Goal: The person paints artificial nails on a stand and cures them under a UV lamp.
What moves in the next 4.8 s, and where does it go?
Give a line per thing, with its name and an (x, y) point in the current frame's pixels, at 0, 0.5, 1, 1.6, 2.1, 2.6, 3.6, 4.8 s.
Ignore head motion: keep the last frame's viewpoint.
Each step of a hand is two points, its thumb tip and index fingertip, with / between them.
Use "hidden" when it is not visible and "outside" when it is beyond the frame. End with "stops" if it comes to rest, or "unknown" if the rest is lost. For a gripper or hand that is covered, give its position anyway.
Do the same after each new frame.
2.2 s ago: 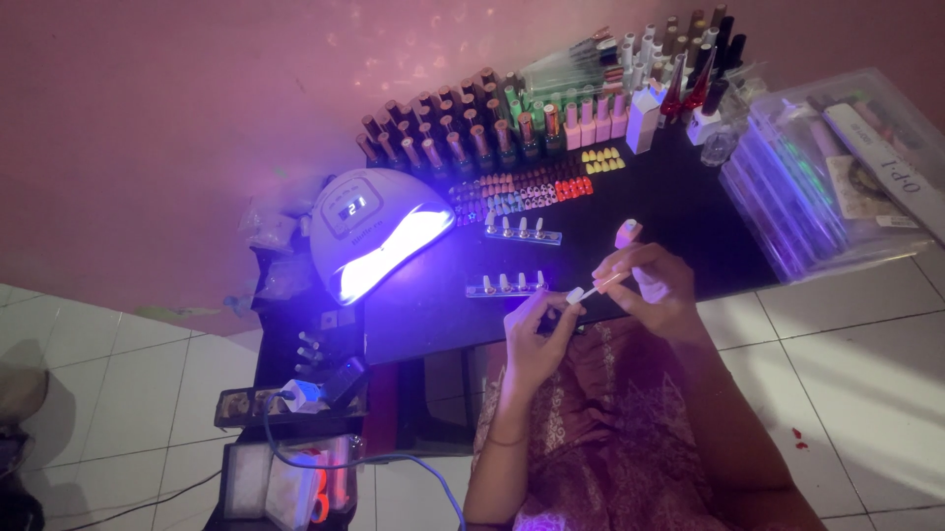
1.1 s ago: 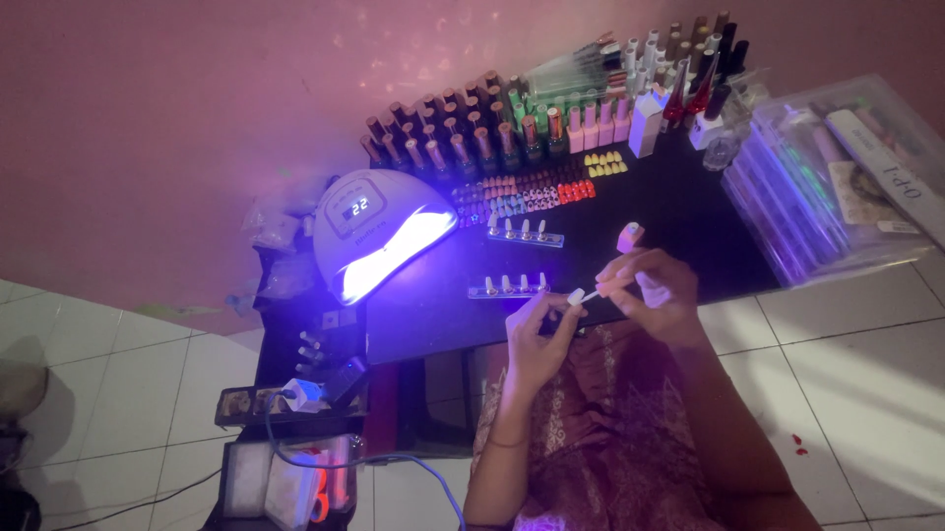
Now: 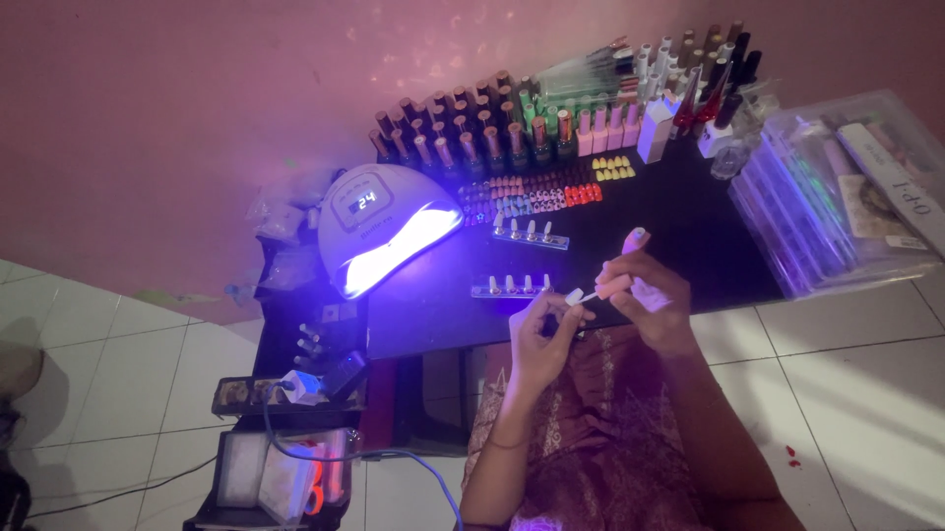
right hand: (608, 297)/(607, 268) (615, 294)/(610, 277) (610, 291)/(611, 274) (603, 291)/(603, 276) (607, 288)/(607, 274) (602, 295)/(606, 279) (605, 297)/(606, 284) (621, 277)/(620, 272)

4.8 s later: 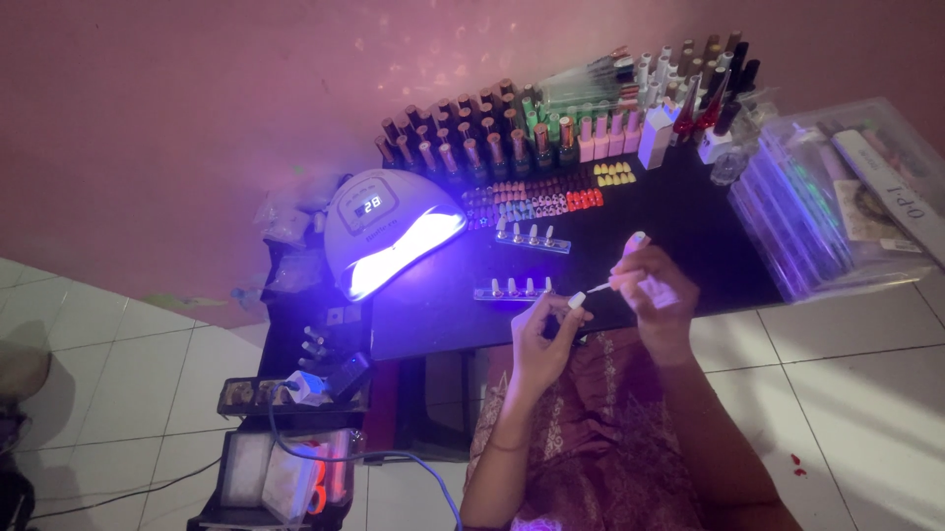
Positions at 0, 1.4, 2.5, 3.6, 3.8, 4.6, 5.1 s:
right hand: (619, 281)/(619, 276) (604, 295)/(608, 287) (600, 290)/(604, 280) (622, 274)/(624, 272) (602, 297)/(605, 287) (619, 290)/(619, 279) (609, 292)/(612, 282)

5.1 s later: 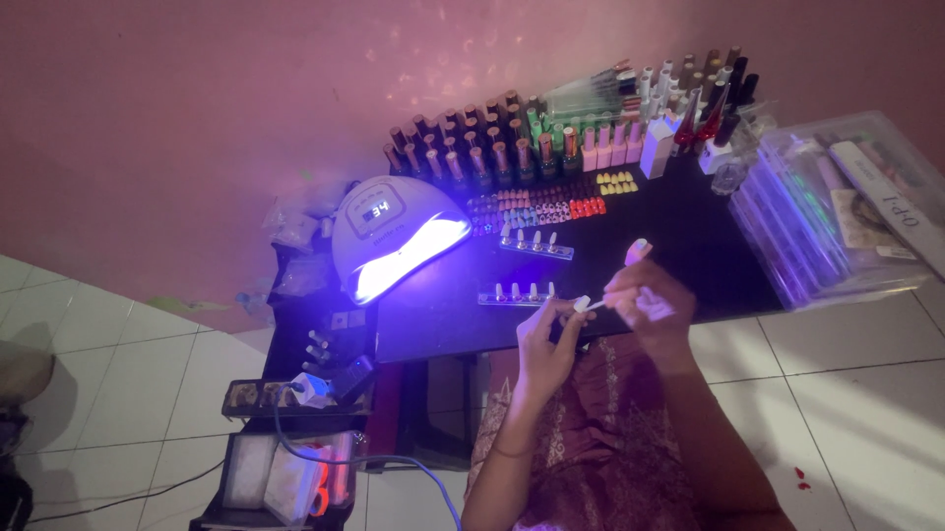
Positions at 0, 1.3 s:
nail polish brush with pink cap: (616, 298) (650, 230)
right hand: (612, 298)/(615, 289) (649, 230)/(666, 220)

